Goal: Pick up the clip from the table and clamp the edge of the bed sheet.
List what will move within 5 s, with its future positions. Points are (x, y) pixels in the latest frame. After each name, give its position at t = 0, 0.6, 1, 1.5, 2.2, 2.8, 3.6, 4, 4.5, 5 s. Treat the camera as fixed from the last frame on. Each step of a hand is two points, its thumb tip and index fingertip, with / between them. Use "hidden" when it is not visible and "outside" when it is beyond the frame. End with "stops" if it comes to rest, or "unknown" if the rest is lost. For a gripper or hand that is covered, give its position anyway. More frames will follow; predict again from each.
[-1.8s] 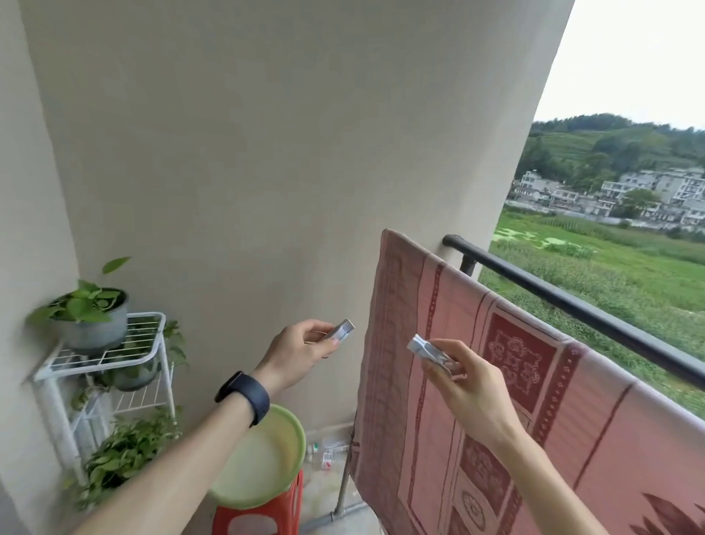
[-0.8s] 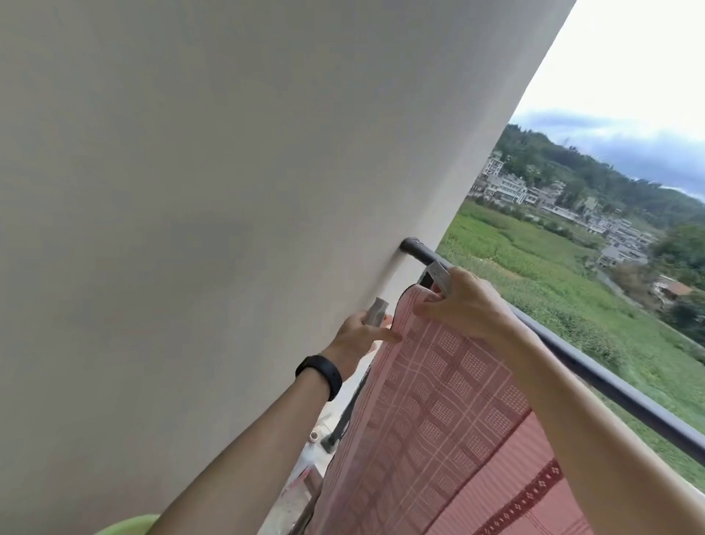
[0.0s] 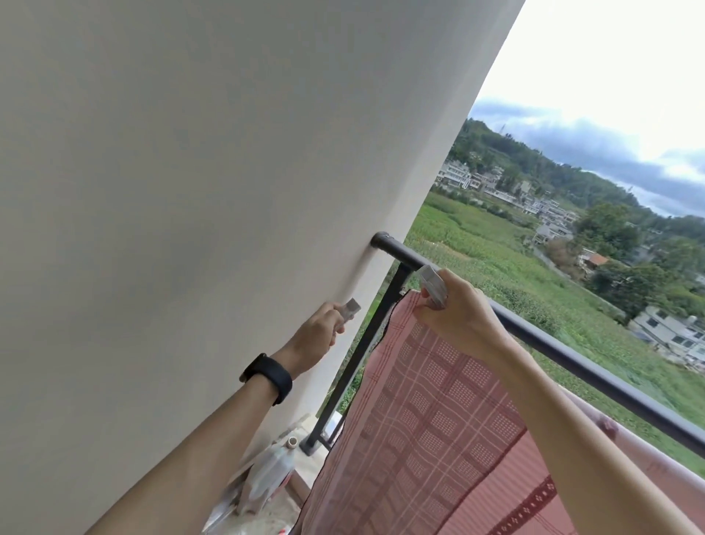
grey plastic clip: (348, 310) (365, 313) (394, 318) (392, 321) (392, 321) (392, 321) hidden hidden hidden hidden
grey plastic clip: (433, 286) (426, 288) (423, 283) (421, 303) (361, 465) hidden hidden hidden hidden hidden
pink patterned bed sheet: (457, 441) (454, 453) (455, 443) (450, 450) (462, 465) (411, 477) (397, 501) (374, 517) outside outside
left hand: (337, 318)/(349, 320) (356, 324)/(361, 306) (389, 324)/(393, 307) (376, 358)/(373, 315) (324, 457)/(328, 456) (313, 478)/(309, 485) (293, 514)/(301, 513) (293, 513)/(293, 510) outside outside
right hand: (420, 308)/(428, 298) (407, 308)/(419, 300) (399, 308)/(414, 296) (406, 305)/(420, 298) (353, 470)/(348, 439) (321, 481)/(311, 474) (331, 493)/(317, 494) (282, 499)/(285, 484) (292, 502)/(291, 518) (284, 518)/(279, 522)

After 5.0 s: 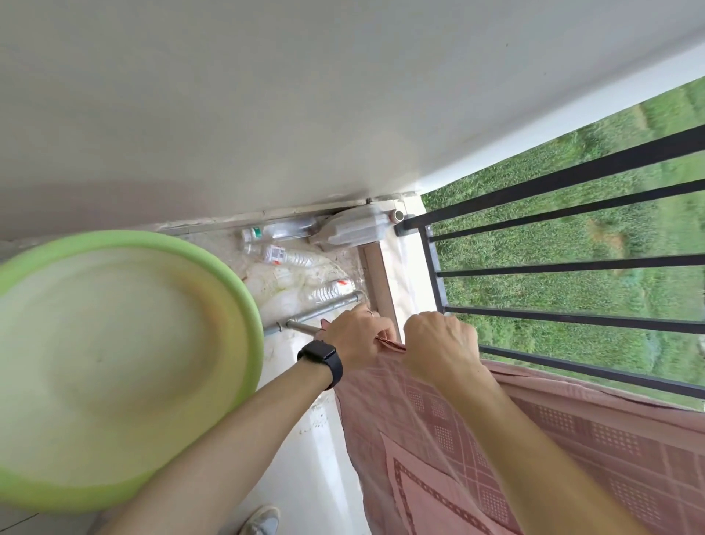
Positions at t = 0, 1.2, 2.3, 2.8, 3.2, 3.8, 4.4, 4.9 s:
grey plastic clip: hidden (377, 326) (366, 316) (371, 317) (366, 322) (368, 319) hidden hidden
pink patterned bed sheet: (496, 452) (459, 427) (450, 413) (449, 415) (446, 421) (436, 422) (567, 483) outside
left hand: (385, 344)/(390, 348) (366, 330)/(374, 339) (370, 331)/(366, 337) (371, 330)/(369, 335) (369, 331)/(365, 337) (364, 332)/(360, 341) (335, 367)/(350, 351) outside
right hand: (420, 336)/(419, 345) (363, 325)/(360, 313) (346, 280)/(357, 312) (365, 319)/(372, 302) (366, 312)/(371, 301) (364, 333)/(376, 313) (387, 372)/(377, 359) outside

